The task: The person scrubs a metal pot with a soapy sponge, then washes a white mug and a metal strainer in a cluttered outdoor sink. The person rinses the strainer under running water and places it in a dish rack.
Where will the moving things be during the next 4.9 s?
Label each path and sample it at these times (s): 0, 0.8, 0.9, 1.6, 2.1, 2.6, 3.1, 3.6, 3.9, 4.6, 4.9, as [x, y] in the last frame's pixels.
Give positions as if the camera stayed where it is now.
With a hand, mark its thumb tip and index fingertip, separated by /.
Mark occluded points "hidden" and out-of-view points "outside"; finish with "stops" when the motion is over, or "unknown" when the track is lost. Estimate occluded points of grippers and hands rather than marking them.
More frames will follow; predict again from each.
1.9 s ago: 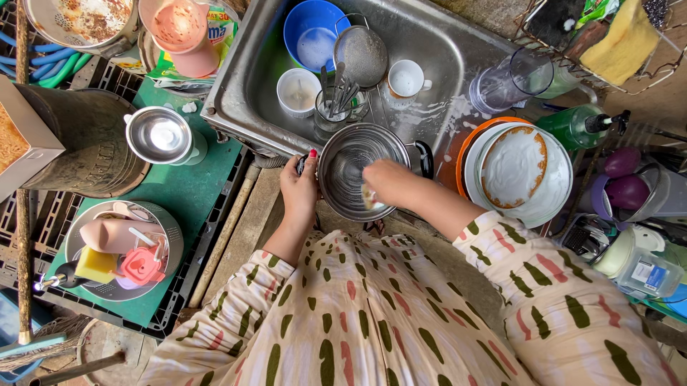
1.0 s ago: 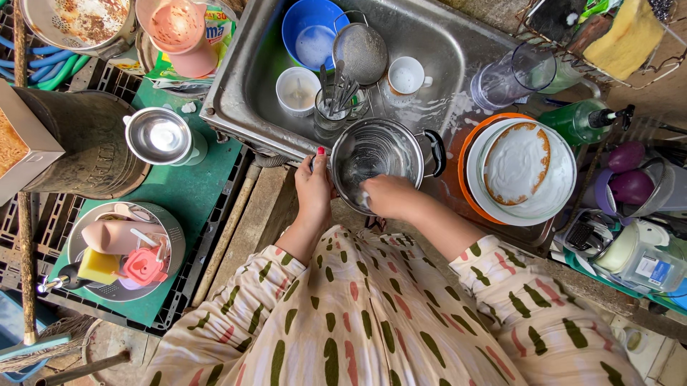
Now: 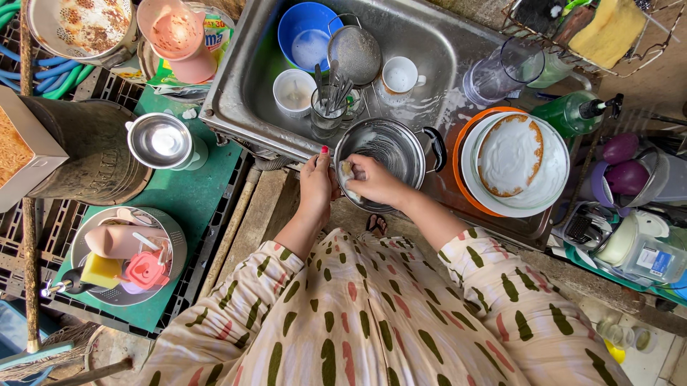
steel pot with black handles: [380, 165] [392, 181] [389, 174] [383, 169] [391, 170] [389, 176] [389, 176] [381, 173] [380, 173] [375, 170] [374, 168]
soapy sponge: [349, 180] [385, 147] [368, 158] [395, 199] [356, 180] [357, 187] [357, 192] [382, 172] [387, 144] [365, 208] [361, 207]
left hand: [324, 151]/[331, 163] [340, 159]/[343, 171] [333, 158]/[338, 169] [326, 152]/[332, 164] [334, 152]/[340, 164] [334, 156]/[340, 166] [332, 153]/[339, 166] [327, 154]/[329, 167] [328, 153]/[330, 168] [318, 150]/[324, 165] [316, 150]/[323, 165]
right hand: [347, 184]/[342, 169] [375, 171]/[371, 165] [367, 186]/[353, 175] [407, 191]/[408, 187] [355, 191]/[350, 180] [355, 186]/[348, 176] [354, 191]/[346, 176] [403, 189]/[398, 181] [390, 180]/[381, 163] [367, 213]/[359, 197] [367, 210]/[357, 202]

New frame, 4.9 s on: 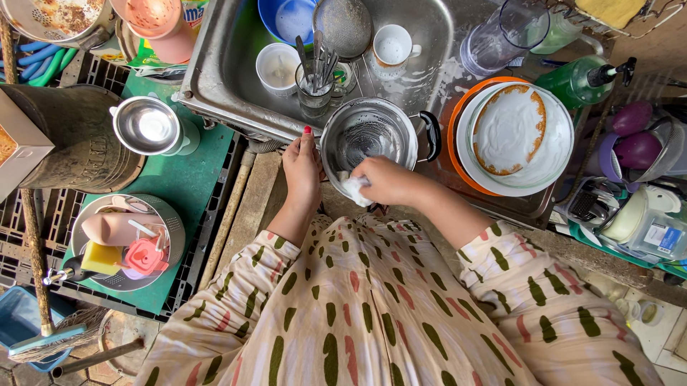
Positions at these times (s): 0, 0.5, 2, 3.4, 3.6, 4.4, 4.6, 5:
steel pot with black handles: [368, 148] [373, 145] [376, 155] [370, 127] [367, 125] [358, 126] [354, 123] [352, 130]
soapy sponge: [356, 189] [335, 137] [377, 175] [414, 102] [405, 109] [381, 90] [394, 86] [366, 107]
left hand: [306, 132]/[314, 148] [311, 135]/[319, 149] [324, 123]/[325, 141] [365, 131]/[356, 143] [361, 132]/[353, 144] [343, 123]/[340, 139] [342, 121]/[336, 140] [344, 125]/[336, 145]
right hand: [362, 192]/[352, 185] [338, 140]/[338, 133] [396, 174]/[387, 175] [401, 140]/[404, 131] [395, 151]/[392, 126] [375, 116]/[383, 96] [382, 114]/[402, 65] [369, 130]/[361, 79]

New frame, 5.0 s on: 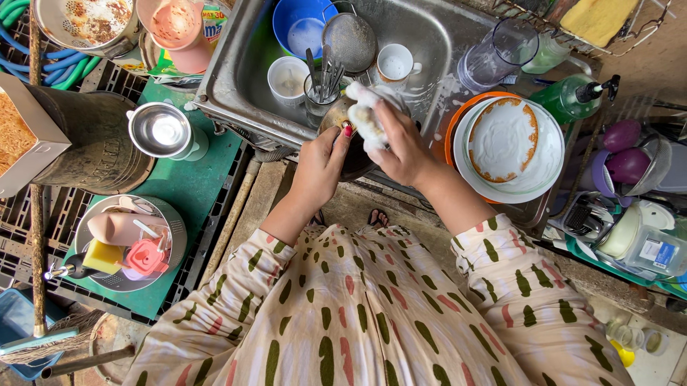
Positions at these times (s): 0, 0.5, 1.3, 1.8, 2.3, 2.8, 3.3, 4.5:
steel pot with black handles: [354, 137] [356, 133] [363, 131] [364, 129] [362, 131] [353, 129] [351, 127] [338, 137]
soapy sponge: [368, 116] [368, 96] [378, 95] [404, 101] [385, 99] [388, 98] [449, 68] [387, 121]
left hand: [347, 132]/[339, 151] [346, 143]/[340, 155] [344, 141]/[340, 157] [341, 138]/[339, 152] [341, 143]/[338, 156] [317, 140]/[322, 144] [289, 124]/[290, 153] [296, 166]/[304, 171]
right hand: [371, 137]/[364, 90] [361, 100]/[357, 72] [379, 79]/[390, 61] [399, 111]/[413, 83] [386, 112]/[381, 85] [391, 97]/[385, 83] [486, 57]/[462, 46] [381, 136]/[397, 105]

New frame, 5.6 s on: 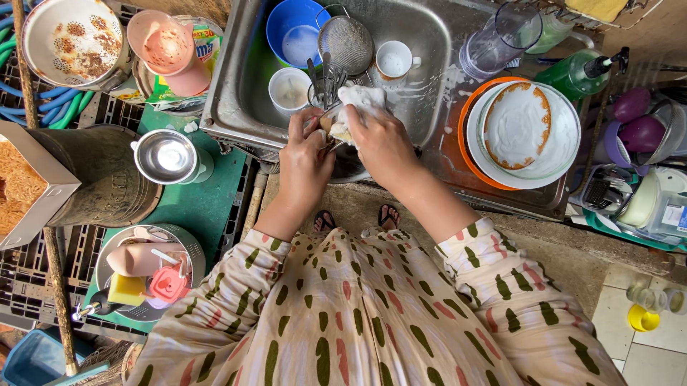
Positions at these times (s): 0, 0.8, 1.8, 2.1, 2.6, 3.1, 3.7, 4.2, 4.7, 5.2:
steel pot with black handles: [343, 145] [348, 145] [362, 163] [359, 157] [359, 154] [361, 154] [365, 157] stops
soapy sponge: [355, 109] [364, 137] [349, 192] [340, 187] [343, 186] [389, 165] [356, 193] [360, 191] [348, 195] [347, 186]
left hand: [327, 150]/[322, 146] [313, 133]/[302, 140] [322, 149]/[309, 163] [318, 148]/[309, 161] [316, 147]/[309, 161] [320, 146]/[311, 160] [326, 145]/[315, 160] stops
right hand: [366, 129]/[354, 106] [359, 148]/[367, 123] [349, 213]/[347, 191] [340, 210]/[334, 176] [333, 208]/[327, 180] [368, 213]/[376, 201] [358, 211]/[350, 192] [364, 215]/[352, 184] [357, 214]/[346, 180] [337, 203]/[334, 167]

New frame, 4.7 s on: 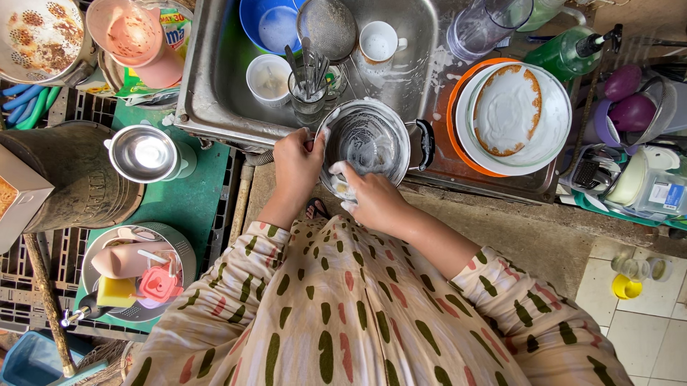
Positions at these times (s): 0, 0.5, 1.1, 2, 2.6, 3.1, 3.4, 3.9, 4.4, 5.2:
soapy sponge: [343, 186] [342, 177] [332, 150] [333, 150] [336, 166] [330, 134] [335, 162] [331, 162] [330, 159] [324, 132]
left hand: [322, 134]/[309, 149] [321, 130]/[307, 148] [314, 121]/[308, 141] [306, 120]/[305, 139] [305, 115]/[303, 139] [306, 122]/[305, 145] [305, 123]/[305, 146] [308, 123]/[307, 145] [304, 116]/[307, 134] [310, 135]/[308, 115]
right hand: [354, 205]/[340, 170] [332, 195]/[328, 157] [326, 150]/[326, 151] [326, 148]/[323, 144] [336, 169]/[332, 166] [328, 127]/[328, 125] [334, 168]/[331, 127] [326, 165]/[329, 132] [325, 162]/[324, 135] [327, 135]/[320, 124]

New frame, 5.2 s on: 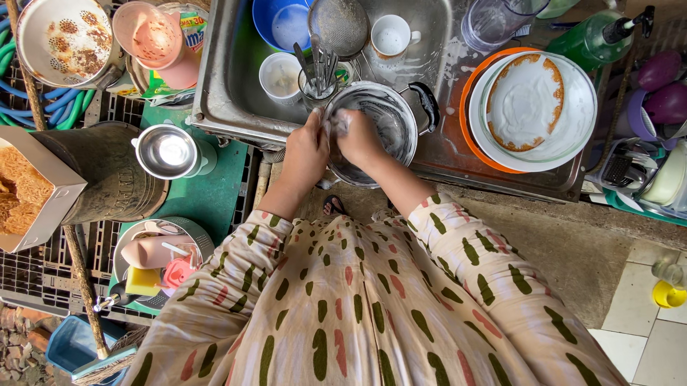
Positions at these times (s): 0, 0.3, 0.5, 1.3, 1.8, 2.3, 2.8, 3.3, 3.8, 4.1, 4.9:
soapy sponge: [338, 127] [341, 122] [336, 156] [337, 154] [330, 154] [330, 154] [336, 130] [334, 135] [332, 159] [329, 139] [331, 155]
left hand: [322, 129]/[321, 109] [322, 129]/[319, 111] [324, 122]/[319, 112] [319, 118]/[316, 123] [318, 116]/[315, 121] [315, 119]/[311, 125] [319, 128]/[318, 125] [316, 126]/[316, 127] [314, 125]/[312, 132] [316, 126]/[313, 133] [309, 131]/[309, 135]
right hand: [340, 129]/[334, 118] [344, 121]/[347, 110] [337, 149]/[333, 141] [335, 159]/[335, 142] [328, 164]/[328, 134] [327, 165]/[320, 145] [333, 124]/[337, 121] [331, 132]/[332, 129] [328, 152]/[325, 148] [326, 135]/[327, 132] [323, 147]/[322, 146]

